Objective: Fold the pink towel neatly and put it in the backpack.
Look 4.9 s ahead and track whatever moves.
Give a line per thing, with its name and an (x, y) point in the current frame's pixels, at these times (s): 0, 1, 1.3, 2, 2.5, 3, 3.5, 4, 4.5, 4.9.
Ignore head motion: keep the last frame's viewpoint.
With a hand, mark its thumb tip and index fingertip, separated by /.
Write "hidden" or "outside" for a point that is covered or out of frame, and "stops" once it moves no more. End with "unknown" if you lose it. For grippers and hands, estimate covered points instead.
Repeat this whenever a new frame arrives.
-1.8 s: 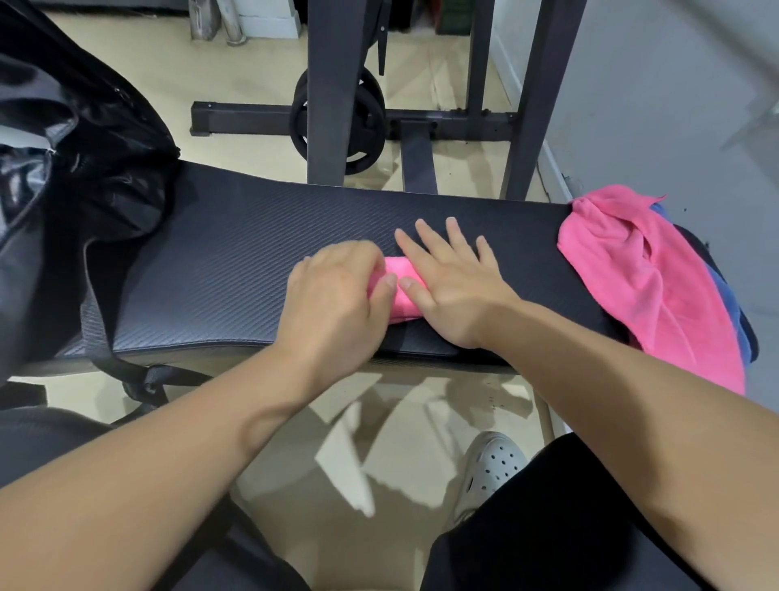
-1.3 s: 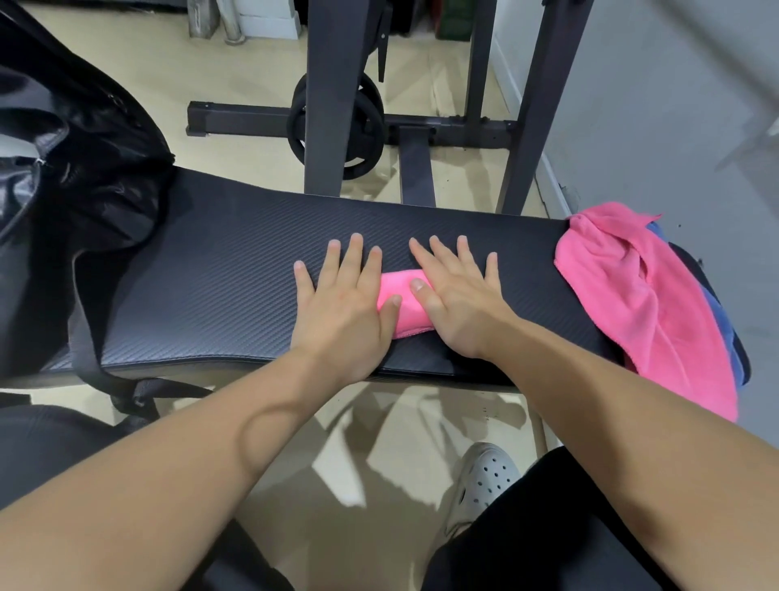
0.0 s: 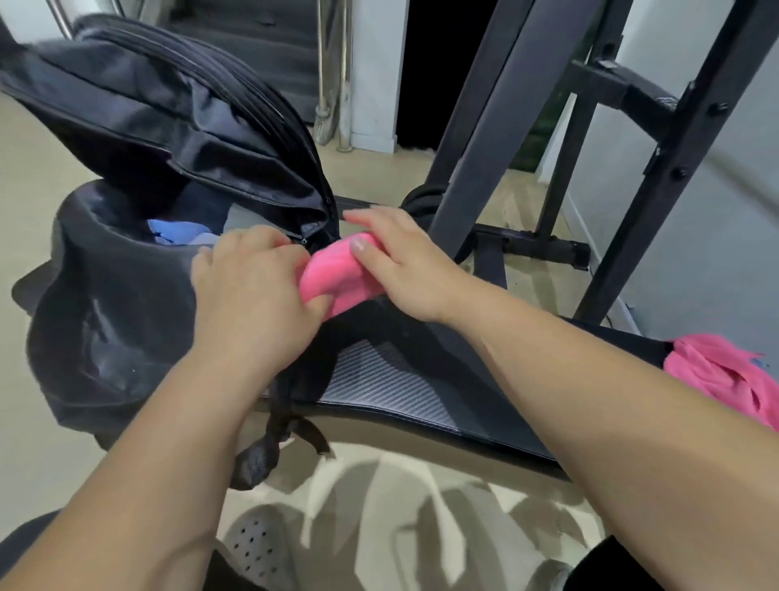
pink towel: (337, 275) (389, 339) (489, 376) (626, 440) (530, 347) (559, 248) (541, 199) (541, 280) (495, 303) (481, 295)
black backpack: (170, 225) (222, 242) (325, 259) (524, 296) (580, 287) (525, 306) (558, 322) (571, 361) (554, 365) (547, 365)
left hand: (327, 293)/(305, 280) (361, 337)/(355, 328) (467, 407)/(456, 392) (647, 462)/(632, 448) (628, 382)/(589, 357) (494, 365)/(469, 344) (537, 440)/(509, 445) (567, 440)/(532, 379) (561, 447)/(519, 431) (560, 429)/(514, 419)
right hand: (354, 242)/(345, 212) (359, 192)/(346, 153) (457, 211)/(440, 176) (654, 268)/(648, 227) (695, 274)/(675, 272) (655, 272)/(668, 207) (626, 205)/(681, 117) (626, 295)/(717, 174) (569, 301)/(547, 296) (515, 365)/(502, 306)

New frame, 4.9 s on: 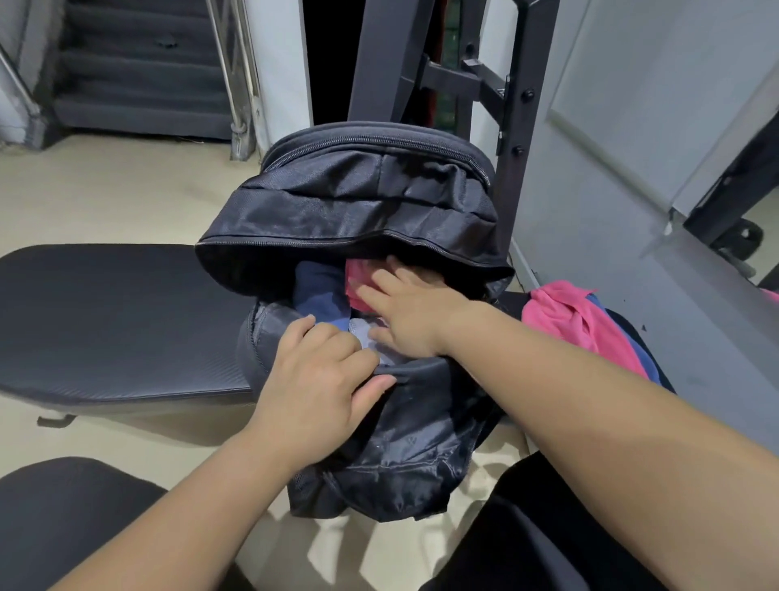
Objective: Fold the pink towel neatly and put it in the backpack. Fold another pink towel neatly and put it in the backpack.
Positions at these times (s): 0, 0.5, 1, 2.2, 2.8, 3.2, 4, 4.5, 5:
pink towel: (369, 278) (399, 287) (154, 226) stops
black backpack: (363, 317) (364, 324) (364, 313) (171, 237) (95, 245) (226, 259) stops
pink towel: (578, 323) (578, 323) (578, 323) (578, 323) (578, 323) (578, 323) (557, 359) (441, 354) (391, 399)
left hand: (382, 365)/(357, 367) (386, 356)/(357, 361) (384, 379)/(414, 346) (133, 292)/(140, 286) (162, 289)/(137, 264) (348, 345)/(336, 310) (401, 366)/(387, 323) (388, 349)/(390, 356) (373, 371)/(359, 378)
right hand: (367, 326)/(356, 280) (368, 356)/(363, 308) (477, 277)/(511, 226) (197, 198)/(234, 170) (177, 223)/(200, 190) (382, 300)/(401, 278) (449, 341)/(438, 326) (408, 364)/(400, 344) (453, 365)/(442, 365)

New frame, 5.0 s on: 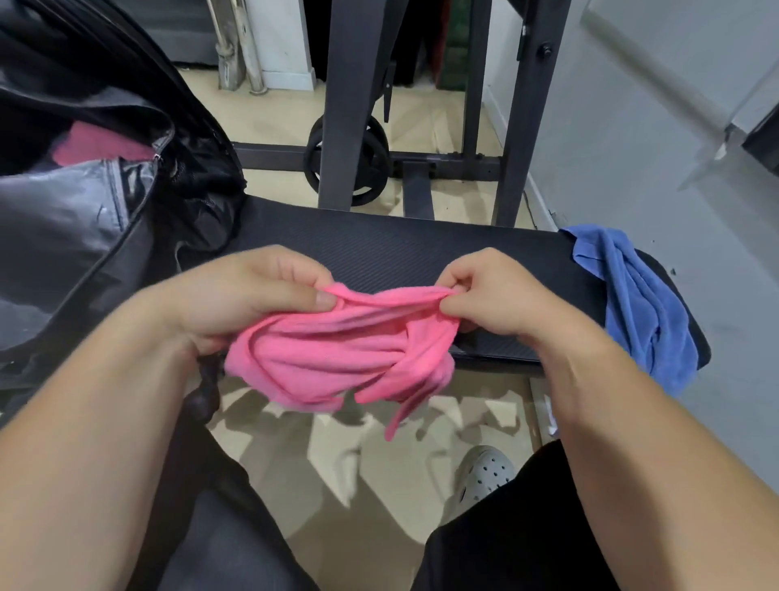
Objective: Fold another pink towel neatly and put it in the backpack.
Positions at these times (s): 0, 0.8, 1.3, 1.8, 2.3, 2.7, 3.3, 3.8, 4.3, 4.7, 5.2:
pink towel: (347, 347) (389, 369) (396, 320) (398, 323) (405, 321) (410, 324) (415, 309) (434, 292) (442, 291) (449, 292) (426, 292)
left hand: (347, 314)/(332, 322) (306, 286)/(287, 308) (324, 238)/(310, 254) (346, 221)/(332, 231) (410, 276)/(387, 250) (431, 274)/(401, 229) (427, 245)/(407, 220) (304, 318)/(267, 289) (285, 302)/(260, 299) (261, 276)/(260, 257) (250, 285)/(241, 277)
right hand: (451, 310)/(439, 309) (490, 318)/(501, 325) (482, 255)/(495, 268) (498, 227)/(489, 222) (452, 263)/(486, 246) (462, 259)/(489, 230) (464, 230)/(482, 208) (381, 283)/(392, 246) (313, 314)/(314, 305) (328, 268)/(322, 240) (333, 225)/(332, 215)

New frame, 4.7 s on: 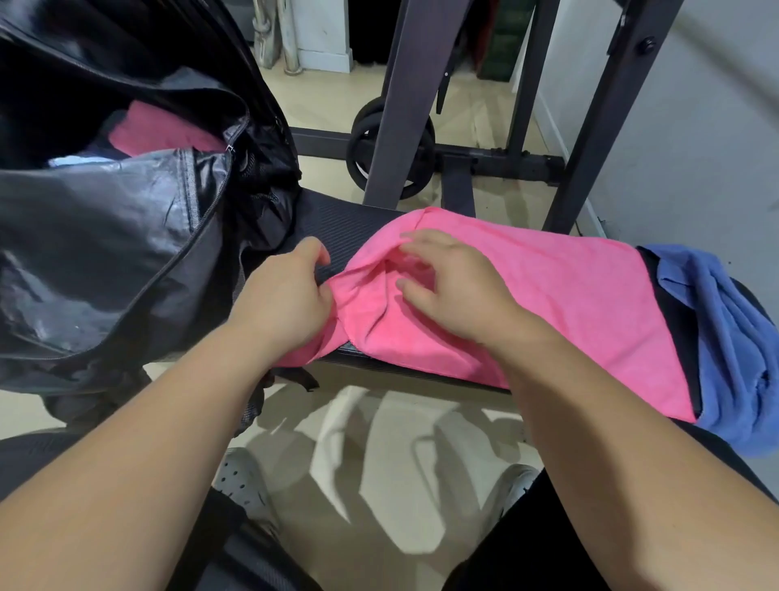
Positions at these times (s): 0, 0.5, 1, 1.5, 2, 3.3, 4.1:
pink towel: (505, 305) (485, 305) (391, 290) (452, 301) (499, 304) (507, 305) (525, 302)
left hand: (326, 284)/(326, 263) (319, 296)/(312, 287) (275, 269)/(276, 241) (389, 298)/(397, 274) (470, 350)/(434, 348) (478, 361)/(461, 357) (617, 364)/(575, 371)
right hand: (401, 281)/(394, 248) (408, 233)/(405, 221) (362, 171)/(349, 158) (432, 187)/(400, 175) (480, 225)/(482, 196) (492, 250)/(490, 227) (562, 271)/(570, 249)

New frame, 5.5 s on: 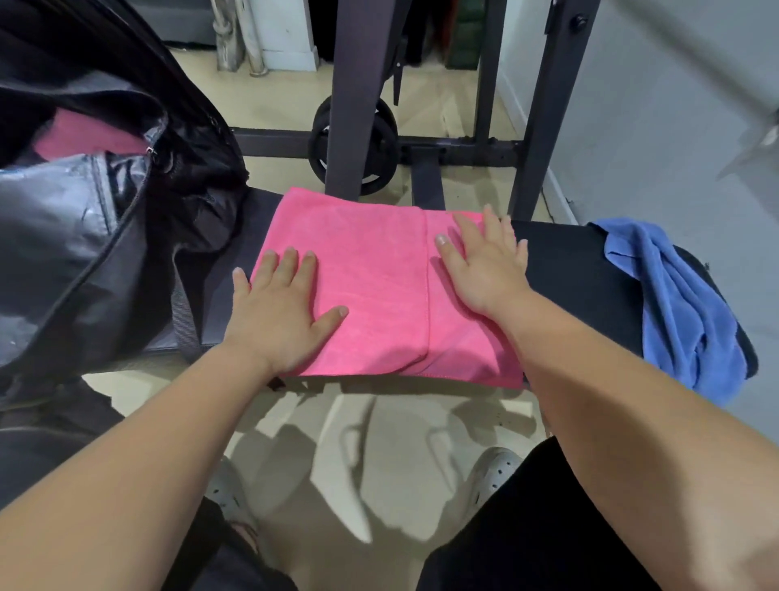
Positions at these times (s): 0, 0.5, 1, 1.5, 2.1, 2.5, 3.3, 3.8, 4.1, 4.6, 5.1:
pink towel: (389, 290) (381, 285) (376, 286) (379, 285) (372, 282) (367, 281) (406, 290) (421, 287) (417, 291) (415, 291) (421, 309)
left hand: (343, 302)/(309, 249) (422, 320)/(397, 267) (423, 319)/(394, 264) (426, 330)/(397, 268) (427, 379)/(407, 348) (409, 347)/(406, 344) (490, 370)/(481, 374) (525, 353)/(522, 362) (534, 379)/(515, 380) (421, 316)/(386, 259) (407, 313)/(370, 286)
right hand: (441, 237)/(456, 214) (464, 298)/(492, 249) (471, 396)/(467, 321) (472, 385)/(497, 376) (401, 247)/(411, 225) (394, 235)/(411, 221) (501, 271)/(482, 234) (520, 254)/(502, 208) (498, 274)/(502, 258) (438, 274)/(454, 242) (492, 246)/(510, 232)

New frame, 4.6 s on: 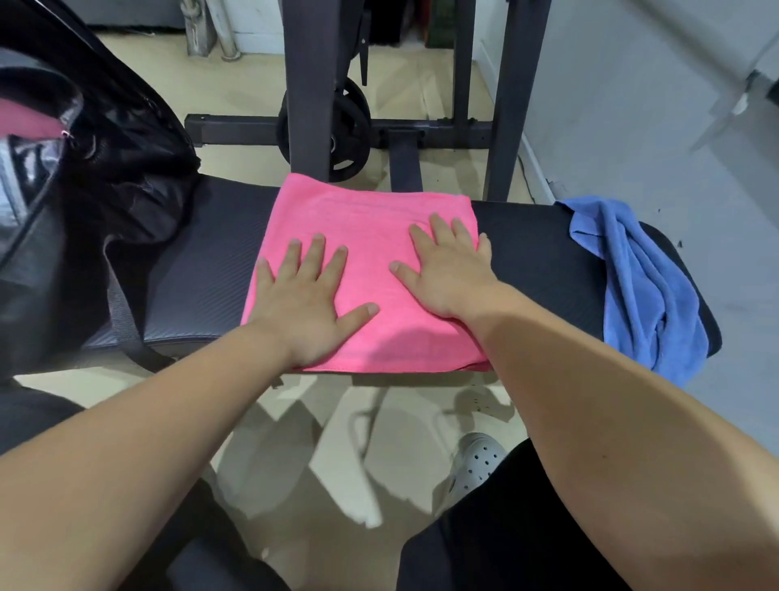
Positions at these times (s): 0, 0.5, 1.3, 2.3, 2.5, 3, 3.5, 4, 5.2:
pink towel: (371, 278) (377, 296) (371, 303) (370, 318) (371, 326) (381, 286) (383, 256) (384, 270) (378, 274)
left hand: (374, 303)/(340, 245) (355, 301)/(322, 274) (326, 251)/(286, 209) (288, 272)/(286, 267) (298, 284)/(288, 282) (274, 182)/(289, 182) (265, 199)/(272, 195) (282, 301)/(287, 293) (341, 278)/(307, 227)
right hand: (394, 259)/(414, 225) (449, 228)/(469, 213) (454, 217)/(444, 207) (450, 270)/(451, 271) (453, 274)/(441, 275) (469, 175)/(469, 190) (485, 192)/(474, 192) (507, 276)/(491, 277) (384, 257)/(401, 215)

